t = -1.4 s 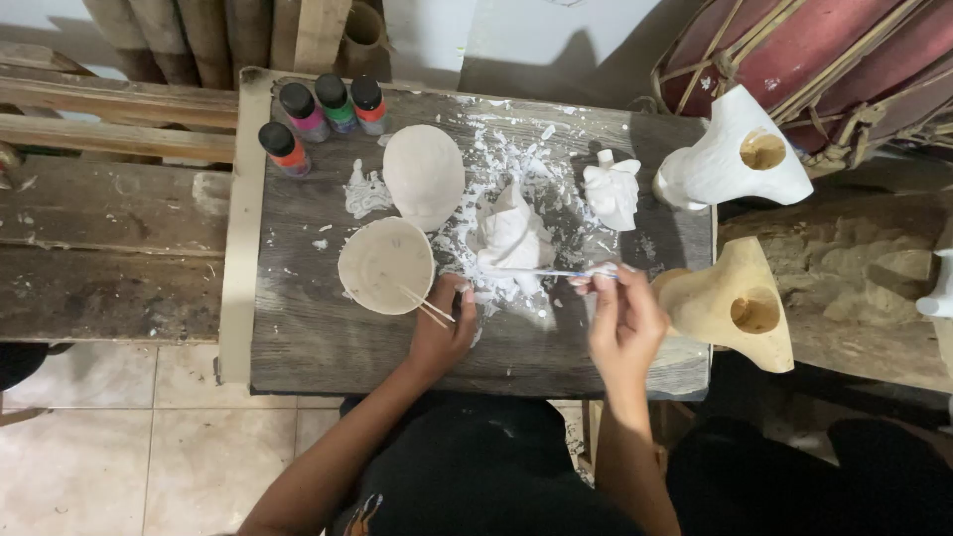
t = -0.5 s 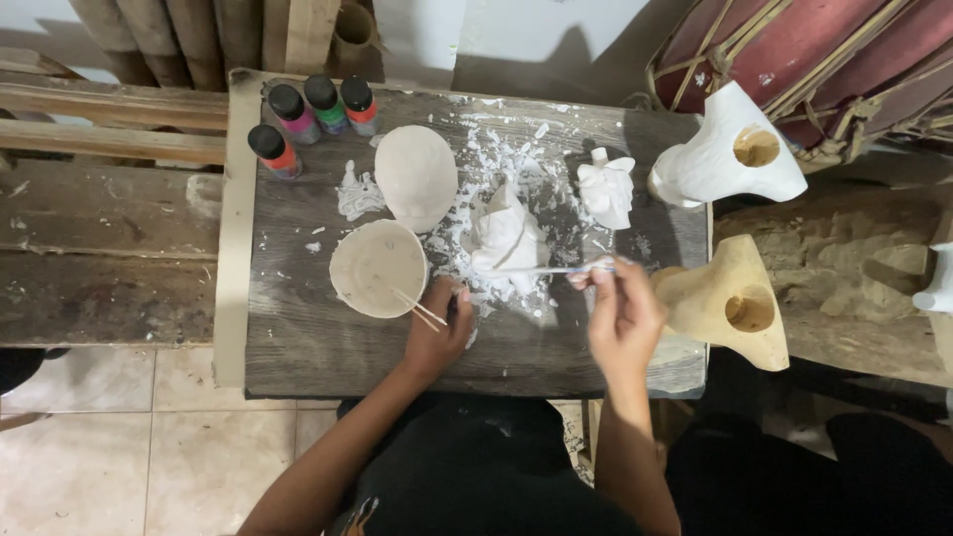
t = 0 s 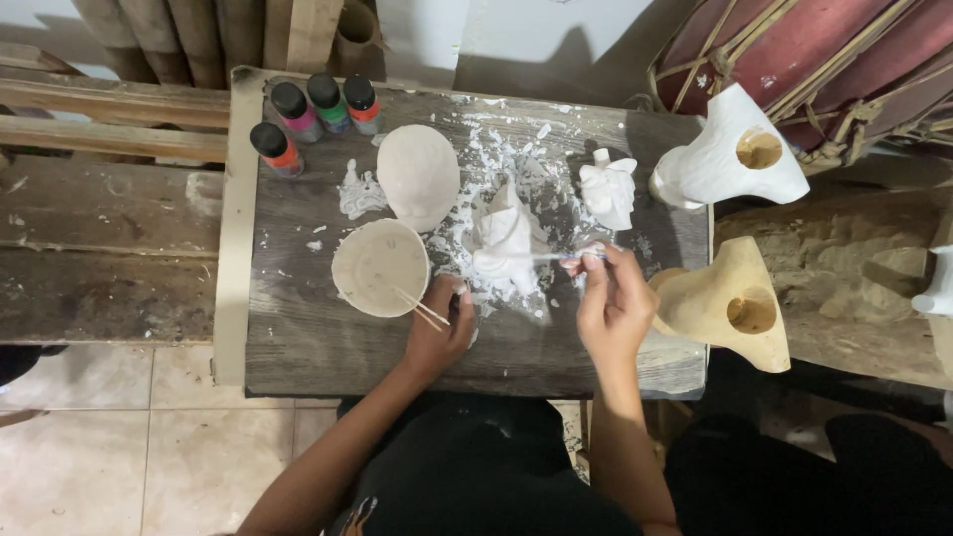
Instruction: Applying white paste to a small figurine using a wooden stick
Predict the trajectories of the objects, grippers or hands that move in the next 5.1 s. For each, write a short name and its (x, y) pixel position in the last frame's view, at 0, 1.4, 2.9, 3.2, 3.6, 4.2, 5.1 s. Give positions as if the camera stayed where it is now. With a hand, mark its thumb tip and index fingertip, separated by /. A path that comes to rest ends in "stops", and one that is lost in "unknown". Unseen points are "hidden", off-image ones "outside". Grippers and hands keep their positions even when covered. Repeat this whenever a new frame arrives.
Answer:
thin paste-covered brush: (545, 256) (551, 262) (554, 264) (544, 271) (570, 260) (566, 262) (576, 267)
right hand: (602, 254)/(589, 255) (598, 258)/(584, 261) (603, 264)/(590, 264) (594, 271)/(582, 271) (629, 262)/(614, 260) (619, 256)/(608, 256) (629, 265)/(613, 263)

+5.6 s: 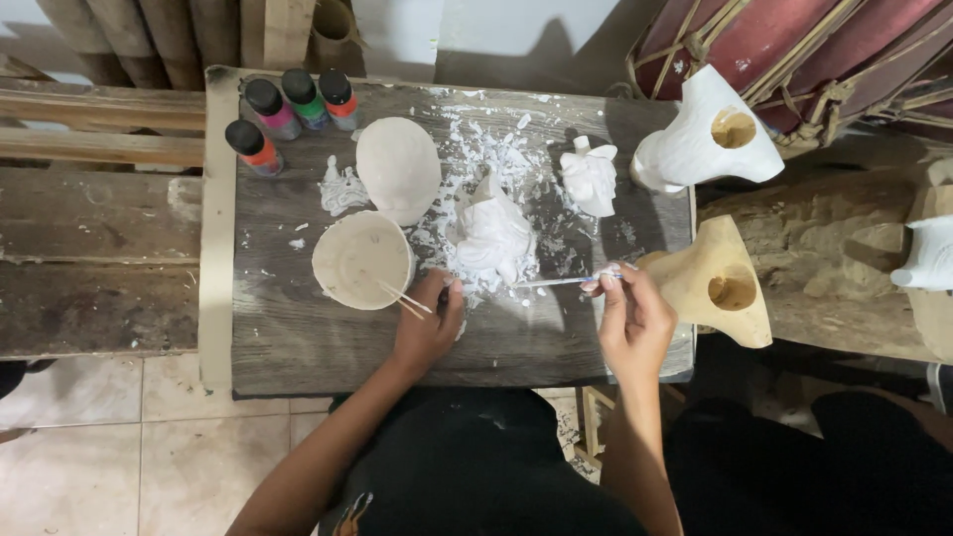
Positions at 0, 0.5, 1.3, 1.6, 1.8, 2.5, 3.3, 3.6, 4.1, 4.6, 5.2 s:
thin paste-covered brush: (566, 280) (554, 284) (555, 275) (564, 272) (563, 263) (457, 258) (387, 237) (497, 237) (570, 275) (565, 276) (554, 259)
right hand: (616, 276)/(604, 272) (598, 282)/(587, 282) (594, 272)/(587, 273) (607, 271)/(594, 273) (605, 262)/(593, 263) (499, 246)/(498, 243) (395, 245)/(384, 240) (566, 215)/(555, 211) (623, 275)/(616, 274) (616, 274)/(605, 272) (604, 256)/(594, 255)

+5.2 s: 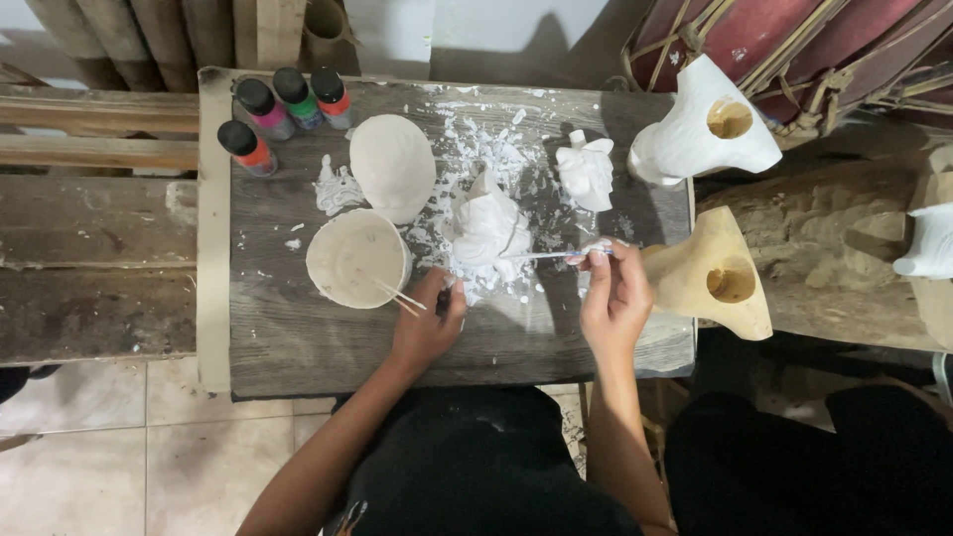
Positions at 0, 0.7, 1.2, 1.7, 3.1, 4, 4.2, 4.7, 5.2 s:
thin paste-covered brush: (554, 255) (574, 274) (580, 265) (564, 272) (552, 245) (546, 244) (543, 238) (555, 237) (571, 259)
right hand: (605, 251)/(594, 249) (628, 273)/(615, 272) (621, 264)/(608, 261) (610, 271)/(600, 269) (606, 246)/(592, 245) (598, 242)/(586, 245) (595, 237)/(584, 238) (611, 236)/(597, 235) (616, 264)/(608, 259)

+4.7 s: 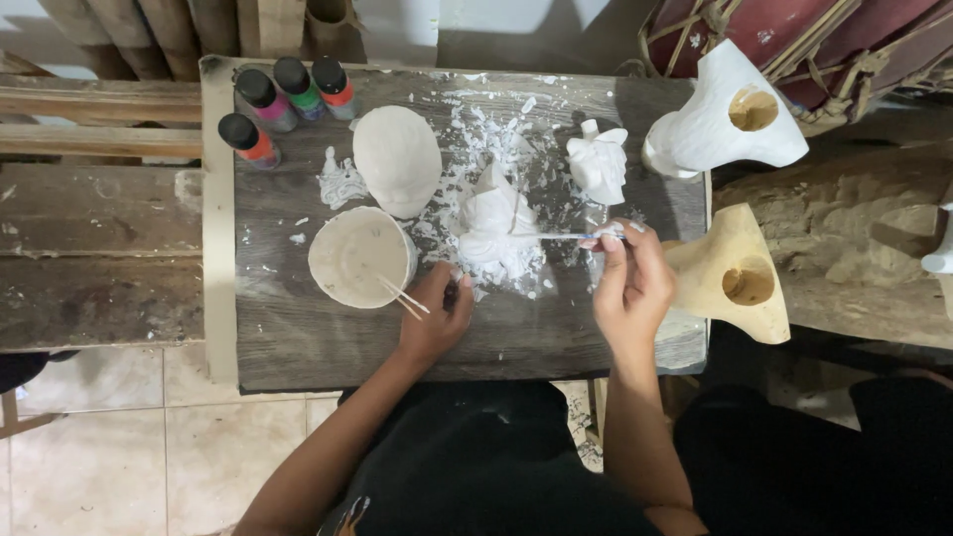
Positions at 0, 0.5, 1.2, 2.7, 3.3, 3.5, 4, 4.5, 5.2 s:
thin paste-covered brush: (561, 235) (578, 256) (586, 251) (560, 243) (526, 258) (550, 253) (562, 244) (575, 231) (587, 226)
left hand: (465, 277)/(461, 287) (466, 276)/(462, 288) (465, 277)/(461, 288) (471, 275)/(457, 306) (461, 294)/(461, 313) (459, 293)/(459, 312) (459, 290)/(457, 310) (459, 290)/(455, 303) (476, 296)/(467, 308)
right hand: (620, 235)/(605, 234) (625, 262)/(617, 256) (636, 259)/(626, 251) (616, 242)/(601, 241) (575, 256)/(566, 264) (599, 252)/(584, 255) (615, 243)/(600, 242) (631, 234)/(619, 232) (646, 233)/(634, 227)

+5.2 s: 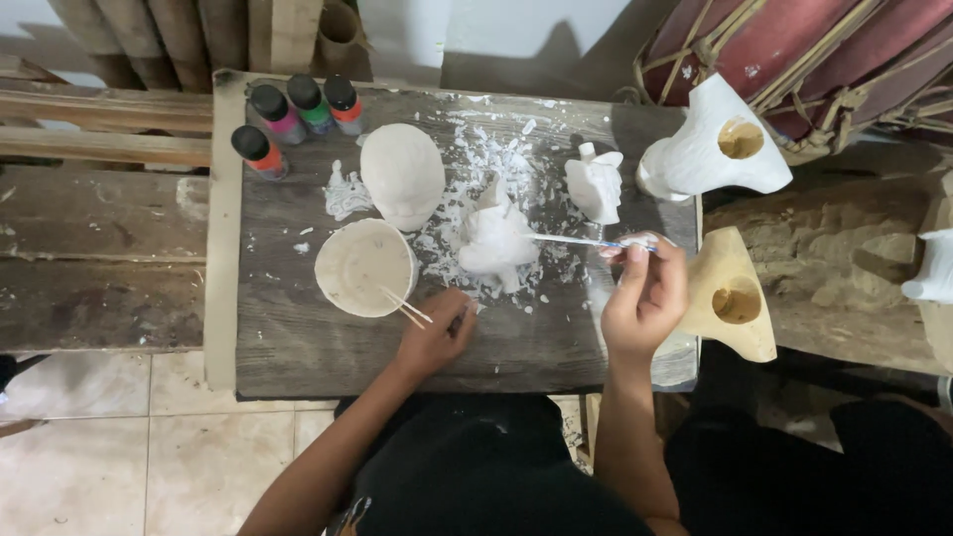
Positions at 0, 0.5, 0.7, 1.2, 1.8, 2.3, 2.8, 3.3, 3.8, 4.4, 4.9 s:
thin paste-covered brush: (588, 241) (459, 246) (412, 245) (413, 246) (414, 246) (597, 242) (586, 245) (580, 241) (578, 241) (580, 250) (574, 271)
white paste-coated figurine: (496, 235) (496, 235) (496, 235) (496, 235) (496, 235) (496, 235) (496, 235) (496, 235) (511, 223) (504, 222) (492, 225)
left hand: (476, 307)/(467, 318) (478, 301)/(464, 315) (472, 302)/(460, 312) (494, 285)/(484, 274) (504, 305)/(494, 271) (513, 294)/(495, 247) (521, 297)/(486, 239) (524, 291)/(486, 239) (520, 285)/(485, 239) (474, 274)/(485, 243) (466, 277)/(486, 250)
right hand: (644, 250)/(633, 244) (512, 250)/(504, 248) (425, 255)/(416, 249) (378, 245)/(394, 248) (425, 251)/(425, 248) (660, 256)/(649, 250) (632, 259)/(622, 254) (630, 254)/(616, 249) (630, 250)/(616, 245) (622, 259)/(607, 254) (608, 279)/(594, 278)

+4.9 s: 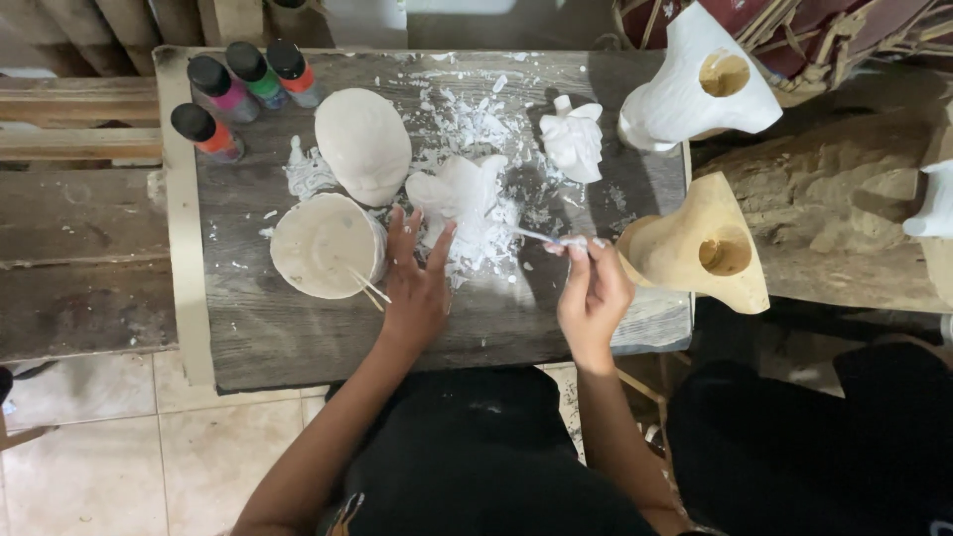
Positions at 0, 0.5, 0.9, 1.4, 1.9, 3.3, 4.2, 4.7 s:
thin paste-covered brush: (546, 238) (534, 247) (528, 231) (537, 232) (545, 222) (313, 231) (565, 211) (545, 206)
left hand: (438, 254)/(454, 223) (437, 273)/(450, 240) (437, 273)/(449, 243) (440, 271)/(449, 242) (444, 272)/(451, 242) (448, 279)/(447, 273) (446, 275)/(452, 254) (444, 274)/(446, 255)
right hand: (583, 244)/(568, 244) (566, 252)/(551, 255) (566, 245)/(556, 249) (572, 238)/(560, 241) (589, 231)/(574, 229) (321, 235)/(332, 239) (646, 205)/(633, 199) (597, 203)/(586, 202)

